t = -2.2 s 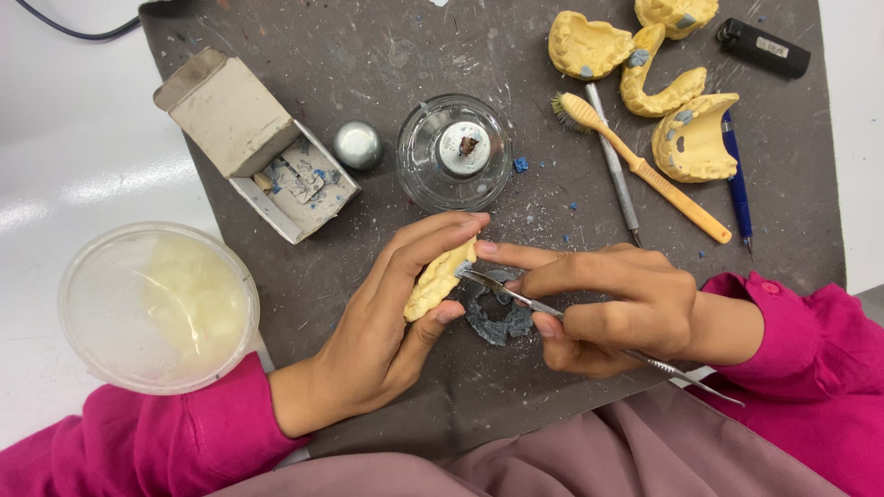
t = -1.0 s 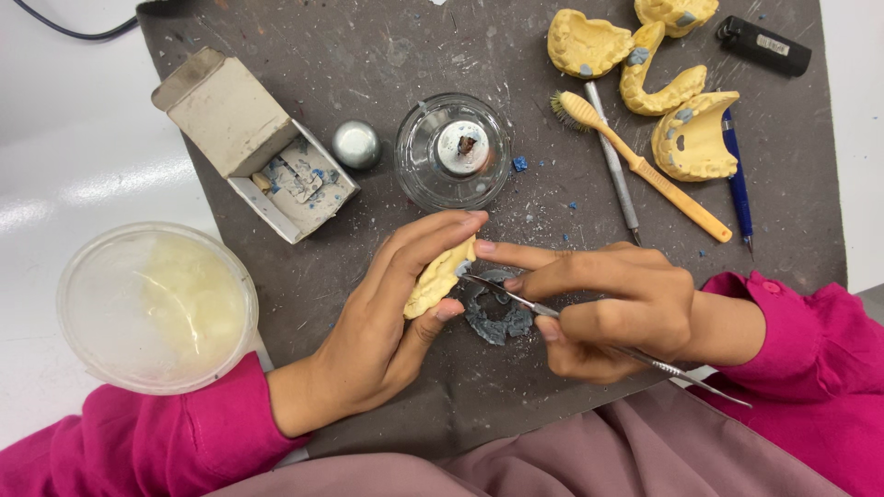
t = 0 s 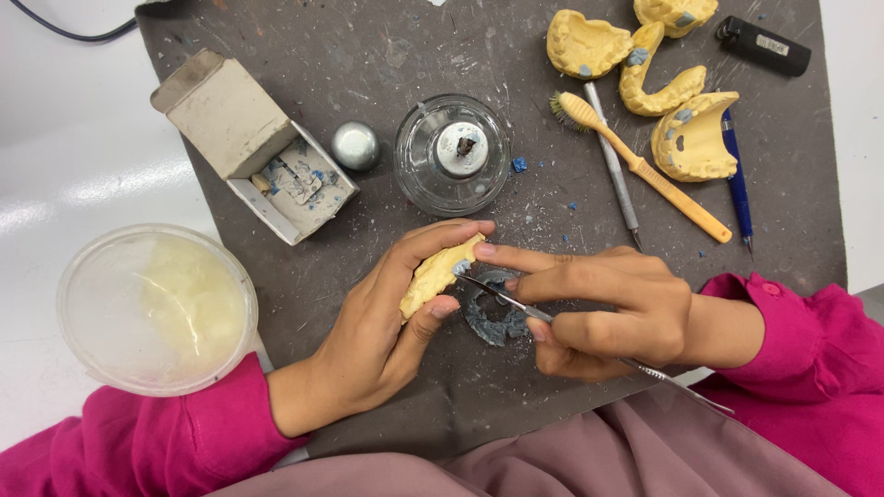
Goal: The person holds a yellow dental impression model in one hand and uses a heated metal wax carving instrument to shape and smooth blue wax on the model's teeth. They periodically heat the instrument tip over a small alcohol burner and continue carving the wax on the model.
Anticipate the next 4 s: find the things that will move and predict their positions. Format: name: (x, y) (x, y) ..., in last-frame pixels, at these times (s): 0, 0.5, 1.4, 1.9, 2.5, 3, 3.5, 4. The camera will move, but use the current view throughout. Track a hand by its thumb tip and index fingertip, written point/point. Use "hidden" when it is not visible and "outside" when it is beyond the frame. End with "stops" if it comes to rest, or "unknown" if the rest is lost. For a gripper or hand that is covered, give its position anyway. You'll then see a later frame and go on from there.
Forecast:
yellow partial dental model with blue wax: (441, 273) (442, 270) (441, 269) (441, 267) (439, 268) (446, 266) (457, 256) (466, 252)
metal wax carving instrument: (591, 340) (594, 340) (591, 338) (593, 338) (598, 338) (618, 200) (615, 202) (606, 200)
left hand: (455, 299)/(465, 228) (445, 289)/(465, 225) (448, 290)/(466, 225) (444, 285)/(466, 225) (440, 278)/(466, 230) (438, 269)/(460, 238) (452, 282)/(479, 219) (463, 295)/(466, 216)
right hand: (530, 313)/(567, 320) (533, 311)/(575, 323) (529, 305)/(569, 317) (532, 307)/(576, 320) (542, 306)/(578, 315) (577, 191)/(614, 162) (587, 195)/(613, 161) (579, 192)/(607, 160)

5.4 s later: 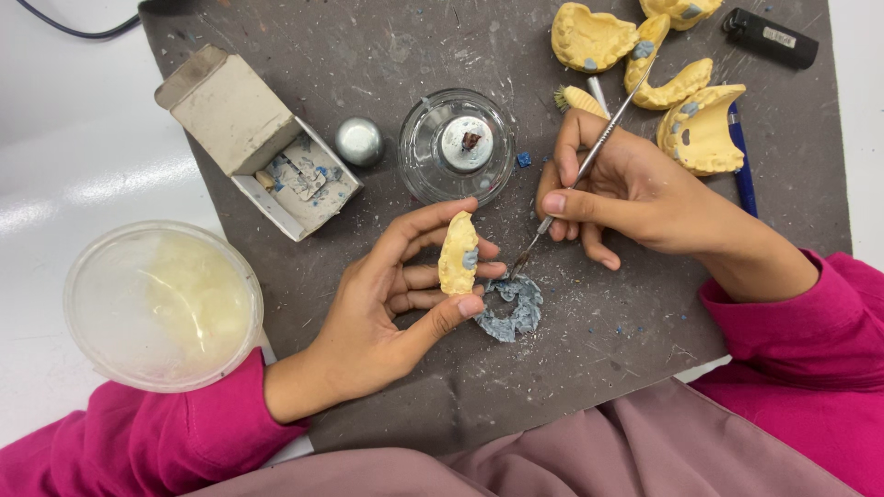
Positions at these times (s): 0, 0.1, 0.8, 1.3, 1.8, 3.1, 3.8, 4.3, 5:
yellow partial dental model with blue wax: (459, 254) (459, 254) (480, 285) (489, 295) (490, 296) (486, 298) (487, 298) (488, 297) (482, 283)
metal wax carving instrument: (586, 167) (586, 167) (671, 249) (686, 332) (690, 335) (688, 339) (688, 339) (686, 345) (626, 153)
left hand: (474, 303)/(467, 205) (474, 303)/(467, 205) (478, 319)/(508, 236) (473, 321)/(513, 259) (477, 319)/(522, 260) (480, 343)/(513, 257) (476, 325)/(519, 259) (474, 322)/(521, 261) (456, 275)/(517, 263)
right hand: (555, 203)/(571, 180) (554, 203)/(570, 181) (592, 271)/(634, 231) (567, 314)/(601, 303) (561, 319)/(599, 303) (573, 332)/(602, 317) (573, 325)/(607, 318) (569, 319)/(611, 311) (632, 148)/(606, 138)

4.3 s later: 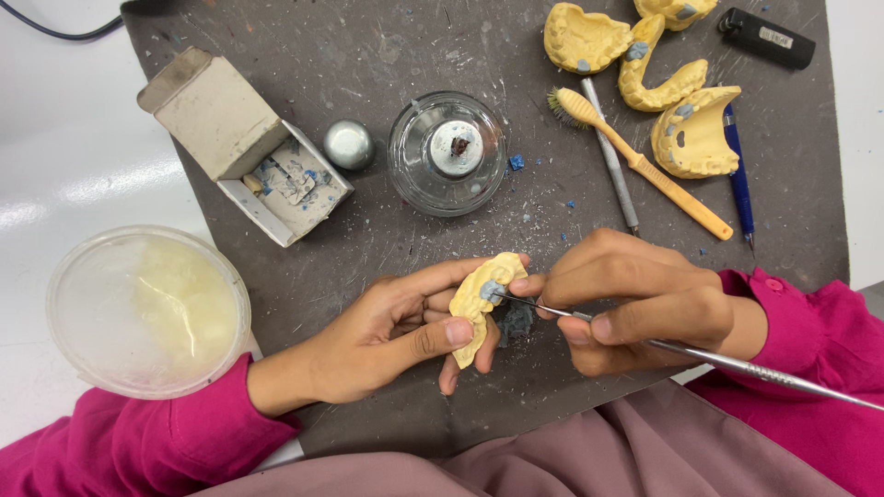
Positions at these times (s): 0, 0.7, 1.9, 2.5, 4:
yellow partial dental model with blue wax: (482, 300) (476, 286) (467, 294) (464, 284) (468, 281)
metal wax carving instrument: (680, 349) (620, 154) (605, 155) (606, 359) (608, 358)
left hand: (467, 325)/(516, 263) (449, 278)/(512, 265) (479, 317)/(512, 267) (476, 324)/(493, 231) (482, 340)/(492, 226)
right hand: (564, 322)/(604, 315) (627, 150)/(601, 139) (606, 156)/(574, 141) (541, 320)/(576, 330) (536, 309)/(567, 322)

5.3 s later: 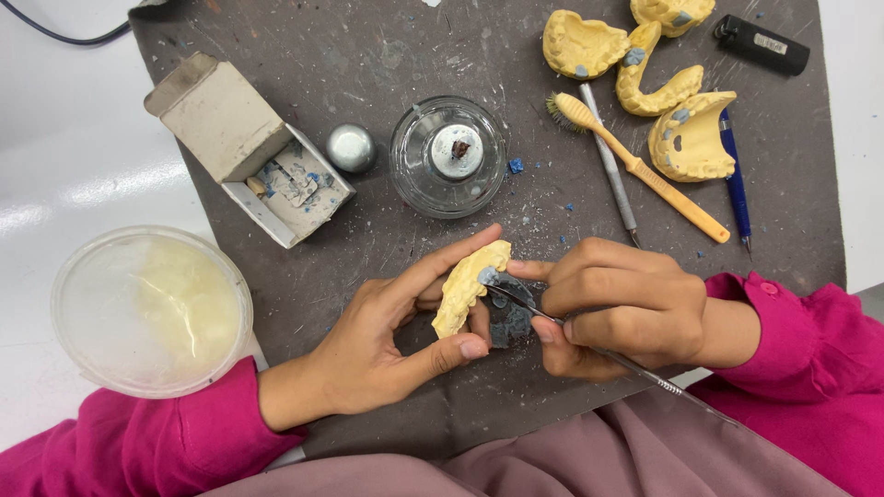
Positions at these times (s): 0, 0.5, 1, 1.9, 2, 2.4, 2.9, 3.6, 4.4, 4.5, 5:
metal wax carving instrument: (608, 353) (608, 356) (608, 360) (612, 360) (615, 361) (647, 323) (614, 208) (598, 203) (596, 214) (604, 264) (612, 347)
left hand: (481, 348)/(491, 228) (482, 347)/(490, 226) (478, 347)/(492, 230) (475, 343)/(498, 239) (476, 342)/(500, 238) (460, 307)/(499, 245) (450, 298)/(491, 283) (454, 288)/(472, 273) (432, 274)/(471, 271) (432, 269)/(472, 273) (441, 270)/(482, 279)
right hand: (538, 310)/(570, 323) (534, 309)/(567, 321) (535, 314)/(564, 325) (536, 311)/(571, 328) (538, 311)/(571, 326) (559, 282)/(599, 287) (573, 199)/(603, 175) (569, 191)/(589, 167) (563, 215)/(577, 187) (553, 257)/(580, 230) (541, 333)/(568, 321)

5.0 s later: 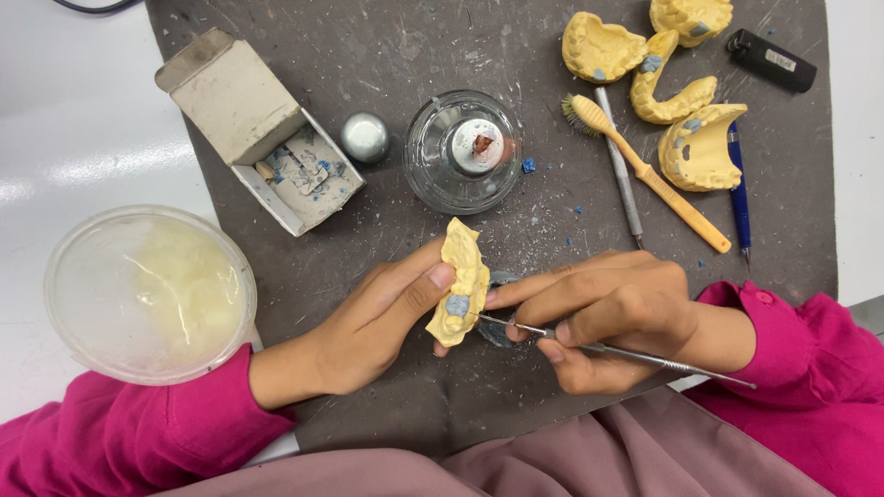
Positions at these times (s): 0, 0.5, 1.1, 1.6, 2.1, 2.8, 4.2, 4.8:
metal wax carving instrument: (612, 351) (606, 355) (606, 354) (619, 345) (632, 344) (632, 345) (634, 344) (580, 356)
left hand: (443, 266)/(483, 278) (448, 268)/(479, 283) (450, 271)/(462, 290) (454, 277)/(448, 289) (455, 281)/(441, 292) (458, 284)/(437, 292) (446, 273)/(443, 289) (441, 263)/(455, 290)
right hand: (541, 334)/(570, 323) (530, 339)/(555, 330) (531, 338)/(559, 329) (549, 327)/(578, 323) (557, 326)/(577, 325) (557, 325)/(578, 329) (555, 326)/(589, 321) (518, 341)/(542, 337)

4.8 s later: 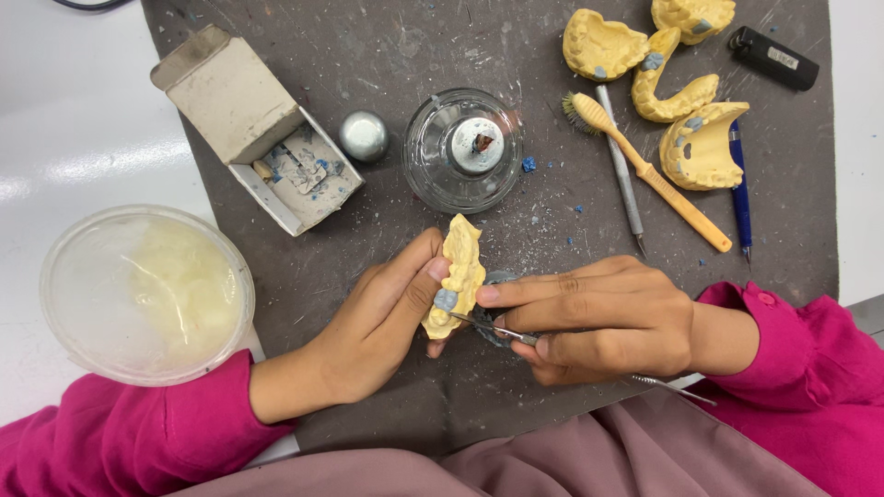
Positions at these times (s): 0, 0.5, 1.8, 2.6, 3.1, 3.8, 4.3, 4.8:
yellow partial dental model with blue wax: (457, 276) (456, 279) (458, 268) (467, 293) (444, 277) (439, 299) (446, 296) (455, 305)
metal wax carving instrument: (580, 356) (587, 358) (682, 280) (581, 259) (559, 245) stops
silver craft knife: (622, 170) (622, 170) (622, 170) (622, 170) (622, 170) (621, 185) (668, 156) (658, 308)
yellow toothbrush: (646, 171) (646, 171) (646, 171) (646, 171) (646, 171) (632, 165) (620, 118) (572, 106)
left hand: (440, 263)/(454, 290) (444, 267)/(450, 294) (443, 272)/(450, 244) (468, 309)/(436, 279) (447, 292)/(421, 273) (476, 312)/(476, 258) (496, 346)/(479, 251) (497, 374)/(462, 254)
right hand: (518, 341)/(542, 337) (517, 338)/(542, 335) (595, 241)/(631, 245) (577, 247)/(561, 239) (586, 229)/(572, 215) (623, 207)/(648, 198) (700, 147)/(673, 189) (589, 301)/(603, 266)

